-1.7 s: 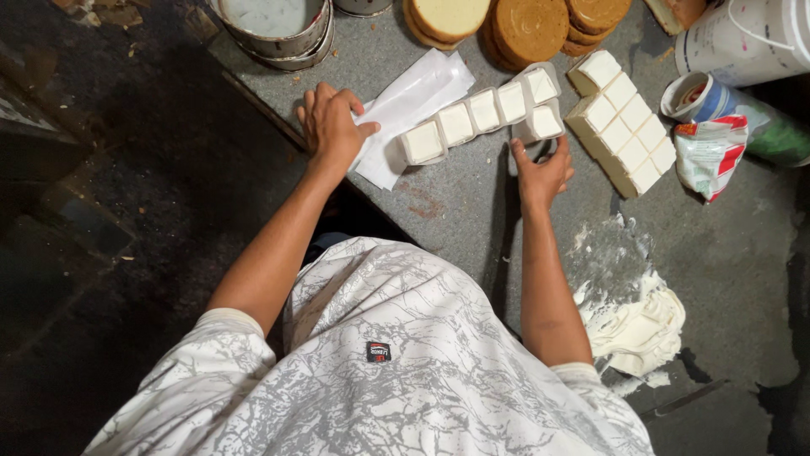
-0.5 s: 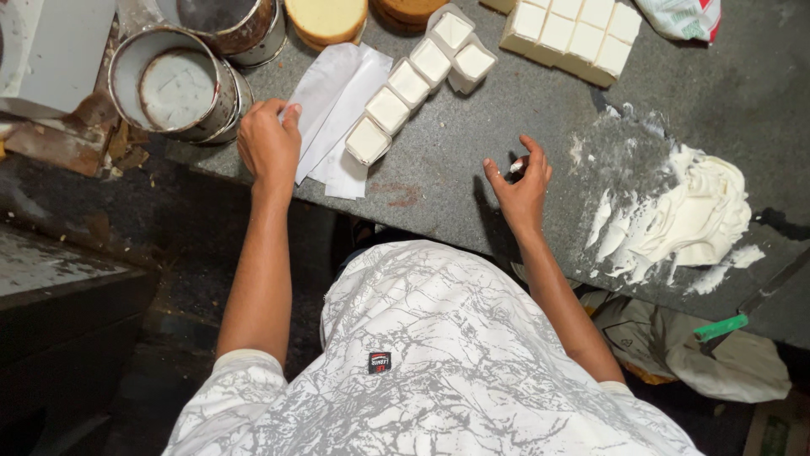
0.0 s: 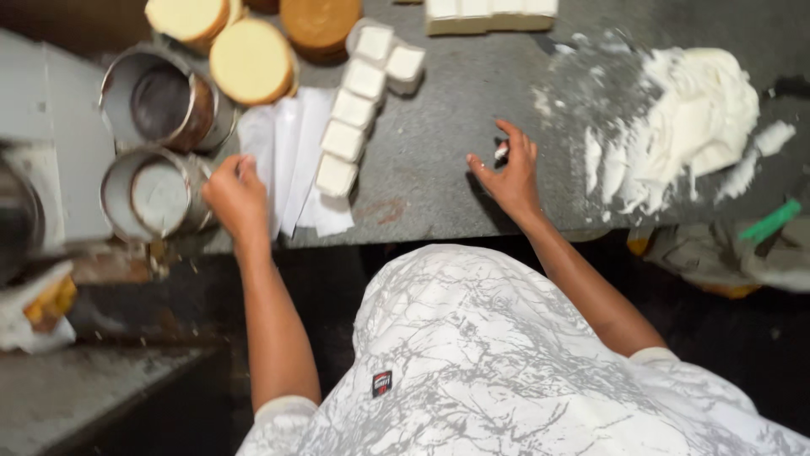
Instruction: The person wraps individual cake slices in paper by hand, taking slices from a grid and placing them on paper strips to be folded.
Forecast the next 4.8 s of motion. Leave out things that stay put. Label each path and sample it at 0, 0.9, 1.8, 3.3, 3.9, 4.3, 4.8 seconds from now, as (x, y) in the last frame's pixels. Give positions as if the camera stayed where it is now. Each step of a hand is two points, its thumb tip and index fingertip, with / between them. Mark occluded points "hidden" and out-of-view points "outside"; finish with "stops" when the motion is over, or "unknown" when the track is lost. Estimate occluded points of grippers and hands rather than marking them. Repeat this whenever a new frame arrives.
white frosted cake cube: (442, 11) (442, 11) (466, 42) (479, 176) stops
translucent paper strip: (257, 146) (473, 177) (473, 177) (473, 177) (473, 177) (482, 178) (468, 180)
left hand: (250, 159)/(244, 157) (450, 61)/(419, 4) (460, 63)/outside (474, 196)/(460, 174) (480, 200)/(466, 176) stops
right hand: (470, 160)/(499, 125) (629, 169)/(686, 143) (626, 164)/(663, 135) (498, 206)/(529, 149) (478, 216)/(491, 171) (540, 184)/(548, 186) (501, 188)/(507, 187)

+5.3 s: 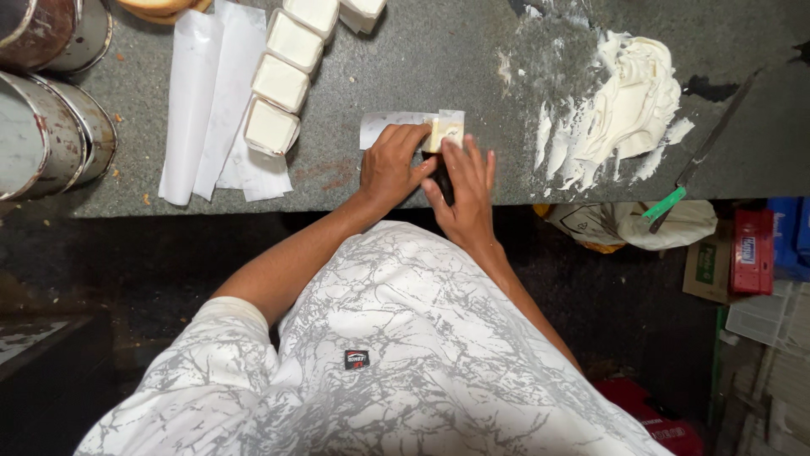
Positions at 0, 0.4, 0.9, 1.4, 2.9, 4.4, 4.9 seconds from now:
white frosted cake cube: (443, 134) (447, 137) (447, 137) (442, 136) (367, 54) hidden (378, 43)
translucent paper strip: (415, 127) (406, 128) (380, 113) (380, 99) (358, 54) hidden (374, 60)
translucent paper strip: hidden hidden hidden hidden hidden (399, 10) (456, 121)
left hand: (437, 161)/(428, 129) (401, 151)/(372, 122) (366, 117)/(341, 105) (376, 108)/(356, 93) (374, 74)/outside (402, 78)/(413, 62) (482, 17)/outside
right hand: (428, 180)/(450, 138) (453, 166)/(482, 120) (449, 163)/(453, 149) (441, 180)/(442, 157) (492, 158)/(503, 137) (490, 150)/(504, 127) (568, 171)/(585, 154)

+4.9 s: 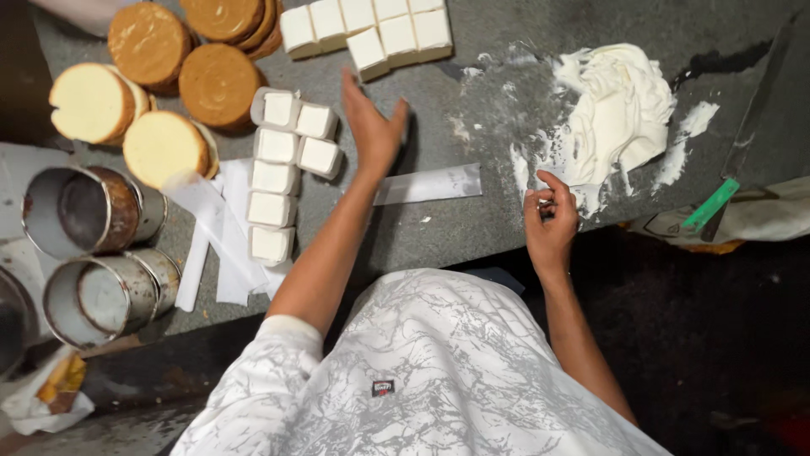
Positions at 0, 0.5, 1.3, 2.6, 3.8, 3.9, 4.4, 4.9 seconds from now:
white frosted cake cube: (367, 53) (381, 57) (413, 183) (362, 180) stops
left hand: (402, 98)/(343, 65) (391, 85)/(339, 33) (416, 191)/(379, 144) (177, 151)/(151, 120) unknown
right hand: (528, 193)/(540, 172) (555, 167)/(565, 144) (487, 177)/(494, 155) (491, 165)/(501, 144) (474, 173)/(482, 151) (455, 181)/(461, 158) (418, 201)/(420, 173) (404, 196)/(404, 177)

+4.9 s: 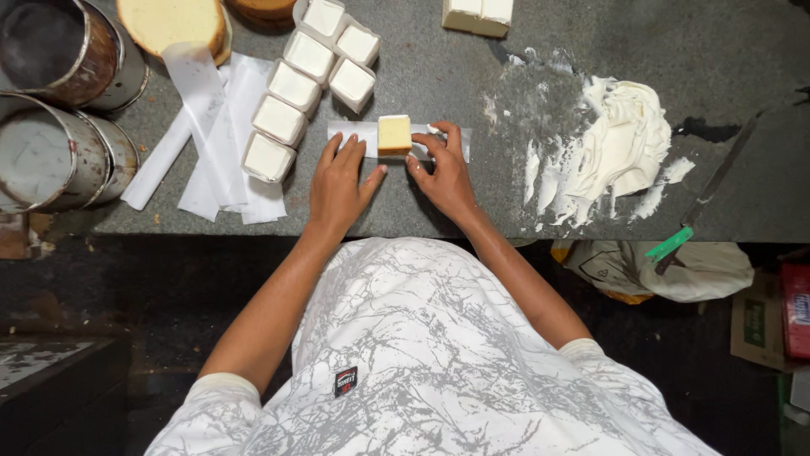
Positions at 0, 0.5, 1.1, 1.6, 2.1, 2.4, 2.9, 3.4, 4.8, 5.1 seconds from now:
white frosted cake cube: (394, 134) (387, 130) (388, 122) (384, 119) (393, 119) (400, 117) (409, 125) (413, 136) (402, 127) (399, 120)
translucent paper strip: (399, 139) (399, 139) (399, 139) (399, 139) (386, 128) (392, 129) (395, 131) (385, 136) (370, 126) (401, 112)
left hand: (382, 169)/(362, 140) (383, 157)/(365, 127) (386, 154)/(372, 126) (383, 151)/(372, 125) (385, 150)/(375, 123) (394, 150)/(379, 124) (396, 153)/(386, 126) (404, 162)/(397, 136) (352, 126)/(341, 123) (391, 113)/(384, 110)
right hand: (410, 158)/(414, 137) (412, 158)/(417, 136) (413, 160)/(431, 113) (412, 158)/(436, 117) (429, 156)/(442, 125) (444, 154)/(459, 142) (430, 138)/(425, 148) (421, 141)/(427, 142) (418, 160)/(423, 138) (404, 180)/(413, 137)

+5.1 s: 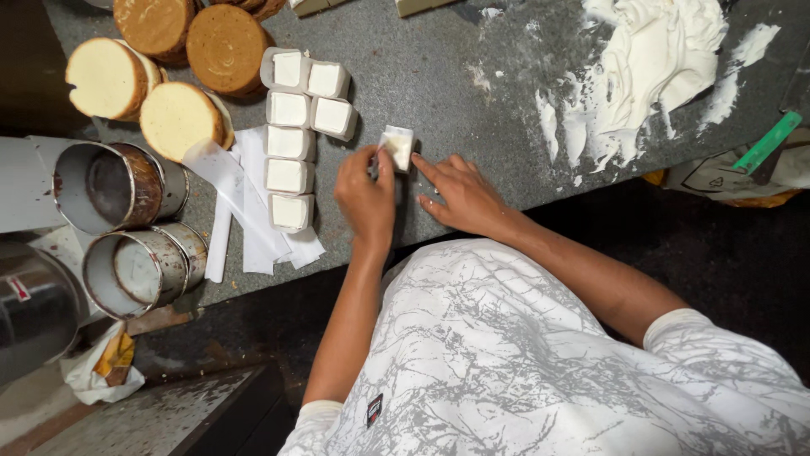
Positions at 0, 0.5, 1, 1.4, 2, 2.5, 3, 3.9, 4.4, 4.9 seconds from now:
white frosted cake cube: (397, 148) (400, 147) (404, 147) (390, 151) (389, 151) (384, 154) (375, 138) (377, 154) (367, 154) (313, 128)
translucent paper strip: (392, 144) (388, 139) (401, 140) (369, 148) (362, 147) (380, 146) (377, 135) (377, 149) (369, 153) (318, 136)
left hand: (380, 151)/(375, 149) (370, 127)/(364, 127) (398, 136)/(392, 135) (351, 146)/(349, 148) (328, 143)/(327, 145) (356, 145)/(355, 146) (389, 147)/(381, 133) (356, 142)/(339, 128) (383, 169)/(324, 120) (335, 182)/(266, 162)
right hand: (422, 201)/(419, 156) (422, 204)/(417, 159) (421, 200)/(417, 155) (396, 183)/(392, 133) (395, 179)/(391, 172) (389, 180)/(393, 150) (408, 201)/(403, 161) (405, 197)/(404, 150) (427, 173)/(430, 141) (377, 183)/(372, 161)

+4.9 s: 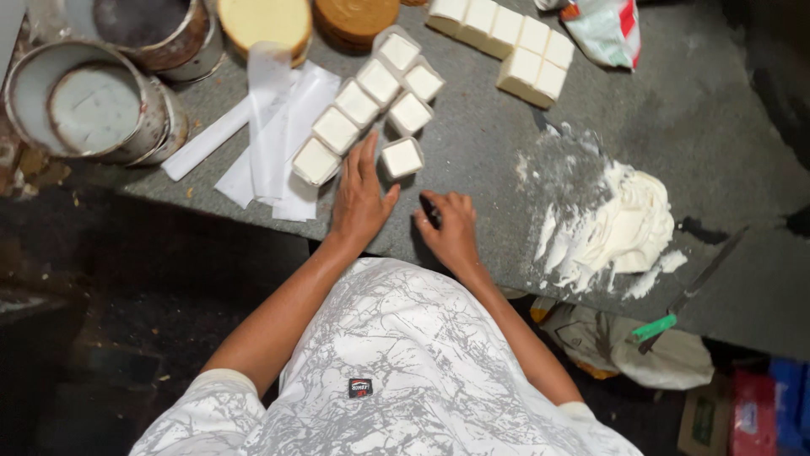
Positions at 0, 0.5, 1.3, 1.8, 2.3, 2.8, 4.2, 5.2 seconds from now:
white frosted cake cube: (519, 72) (519, 72) (519, 72) (519, 72) (519, 72) (540, 77) (469, 186) (514, 174)
translucent paper strip: (267, 120) (267, 120) (301, 84) (479, 195) (495, 188) (495, 188) (486, 180) (474, 177)
left hand: (396, 187)/(369, 132) (343, 154)/(312, 117) (314, 99)/(305, 91) (476, 195)/(475, 187) (514, 104)/(502, 35) (523, 99)/(528, 23) (435, 174)/(443, 152) (442, 185)/(445, 170)
right hand: (421, 211)/(428, 192) (409, 171)/(429, 167) (458, 195)/(472, 186) (552, 224)/(577, 215) (593, 251)/(636, 230) (583, 250)/(608, 234) (440, 204)/(508, 164) (506, 185)/(567, 172)

